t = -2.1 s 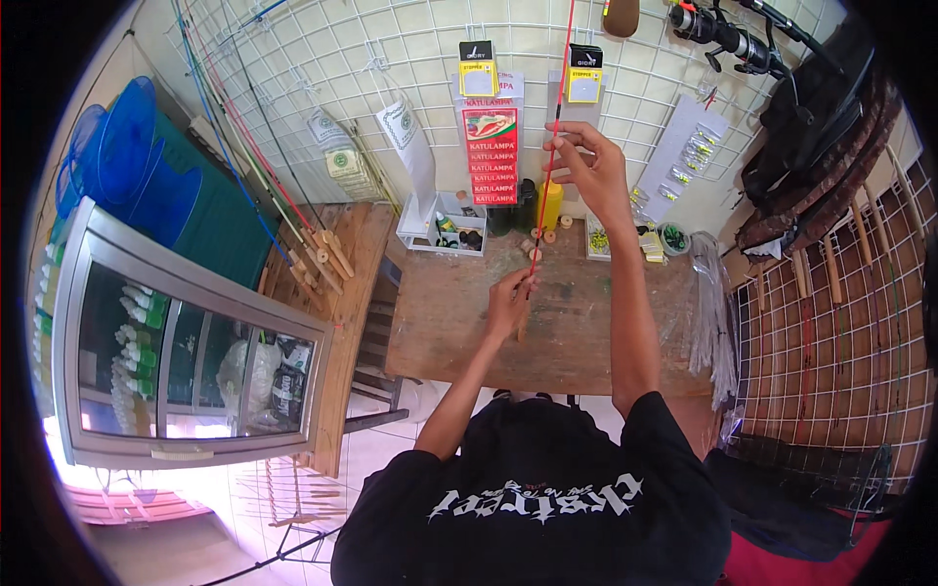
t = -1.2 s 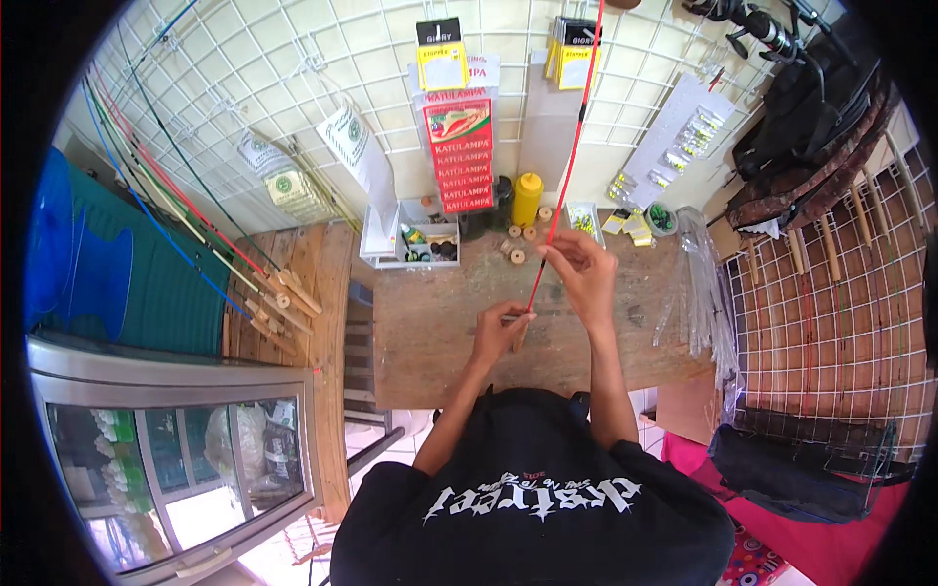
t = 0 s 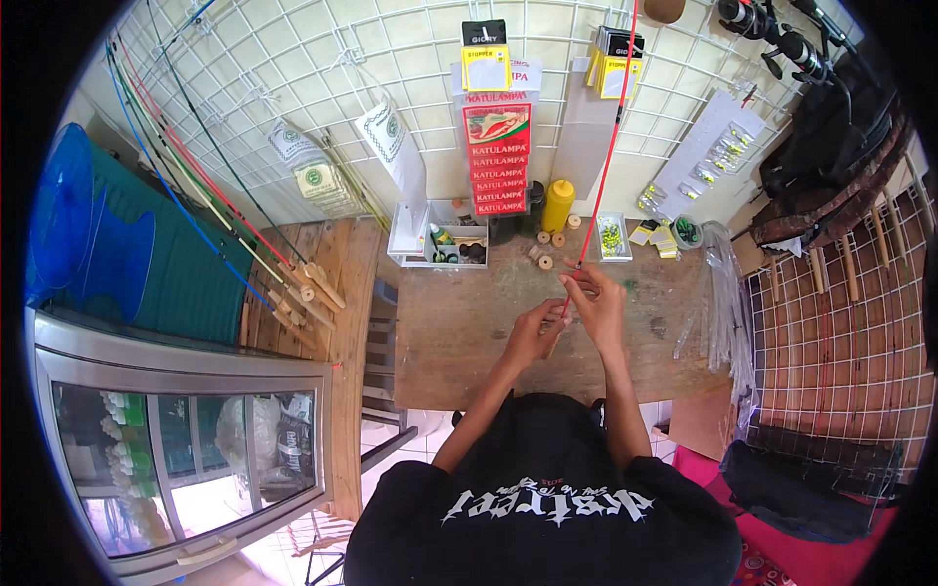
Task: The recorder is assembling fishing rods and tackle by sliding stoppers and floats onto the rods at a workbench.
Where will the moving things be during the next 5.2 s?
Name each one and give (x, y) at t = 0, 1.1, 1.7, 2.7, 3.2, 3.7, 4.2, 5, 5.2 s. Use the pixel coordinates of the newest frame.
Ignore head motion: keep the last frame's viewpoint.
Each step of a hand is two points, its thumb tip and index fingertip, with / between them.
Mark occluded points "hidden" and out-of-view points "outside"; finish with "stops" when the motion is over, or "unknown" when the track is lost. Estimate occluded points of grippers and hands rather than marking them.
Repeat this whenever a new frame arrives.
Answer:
small wooden line spool: (535, 253) (535, 253) (529, 256) (544, 324) stops
left hand: (566, 320)/(563, 304) (534, 276)/(530, 267) (529, 263)/(531, 249) (541, 330)/(541, 314) (543, 330)/(543, 313) (547, 327)/(549, 310) (550, 331)/(551, 313) (550, 328)/(547, 307) (547, 329)/(543, 305)
right hand: (568, 279)/(572, 263) (587, 300)/(592, 282) (616, 325)/(613, 324) (556, 330)/(555, 323) (560, 332)/(559, 322) (564, 329)/(564, 317) (562, 337)/(571, 327) (568, 330)/(571, 319) (560, 343)/(565, 334)

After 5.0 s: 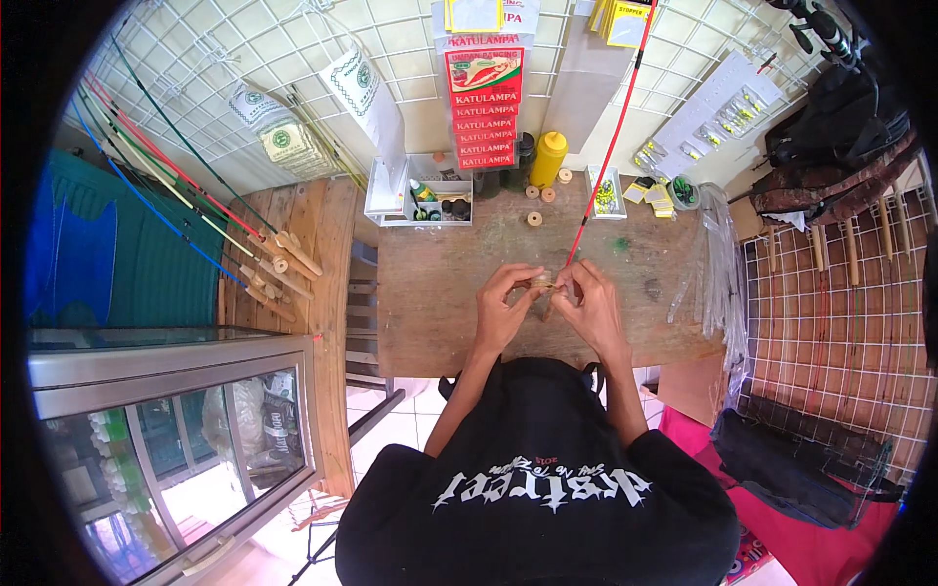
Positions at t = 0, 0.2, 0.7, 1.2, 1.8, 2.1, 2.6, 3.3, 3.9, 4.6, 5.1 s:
small wooden line spool: (541, 281) (537, 284) (549, 305) (545, 285) (523, 286) (520, 280) (532, 284) (484, 278) (398, 271) (487, 310) (368, 324)
left hand: (541, 291)/(539, 268) (538, 292)/(534, 266) (546, 320)/(546, 293) (541, 292)/(538, 275) (511, 287)/(516, 274) (509, 285)/(509, 271) (524, 291)/(524, 273) (478, 283)/(479, 264) (387, 275)/(381, 262) (487, 318)/(482, 296) (365, 326)/(354, 314)
right hand: (561, 294)/(564, 282) (553, 308)/(559, 298) (546, 324)/(561, 306) (549, 303)/(566, 300) (577, 282)/(583, 286) (581, 311)/(589, 307) (570, 292)/(569, 278) (678, 268)/(673, 263) (724, 280)/(728, 280) (617, 311)/(610, 319) (741, 279)/(737, 279)

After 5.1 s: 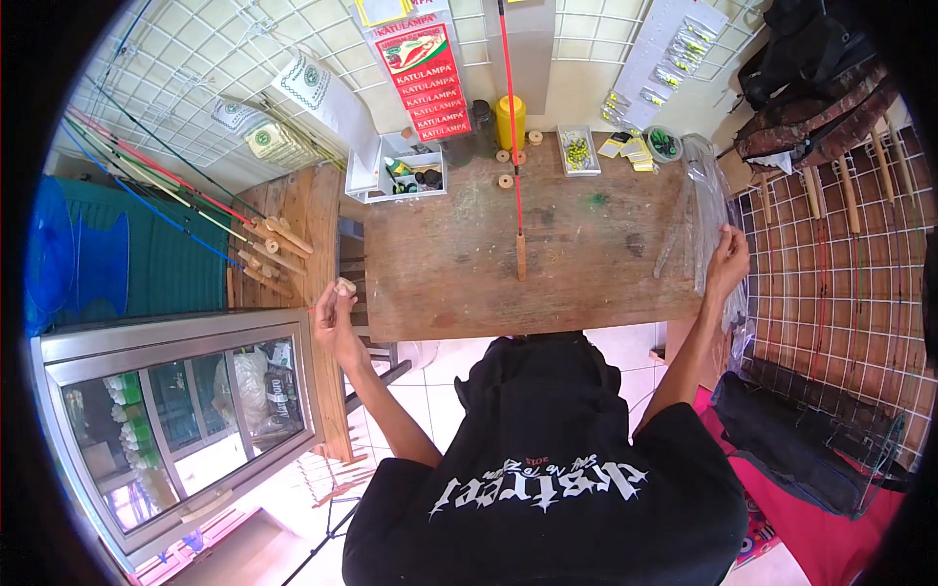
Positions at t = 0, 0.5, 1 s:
small wooden line spool: (344, 289) (430, 302) (436, 290)
left hand: (342, 291)/(334, 281) (433, 304)/(430, 292) (430, 316)/(427, 293)
right hand: (727, 229)/(723, 229) (643, 263)/(649, 255) (574, 208)/(576, 207)

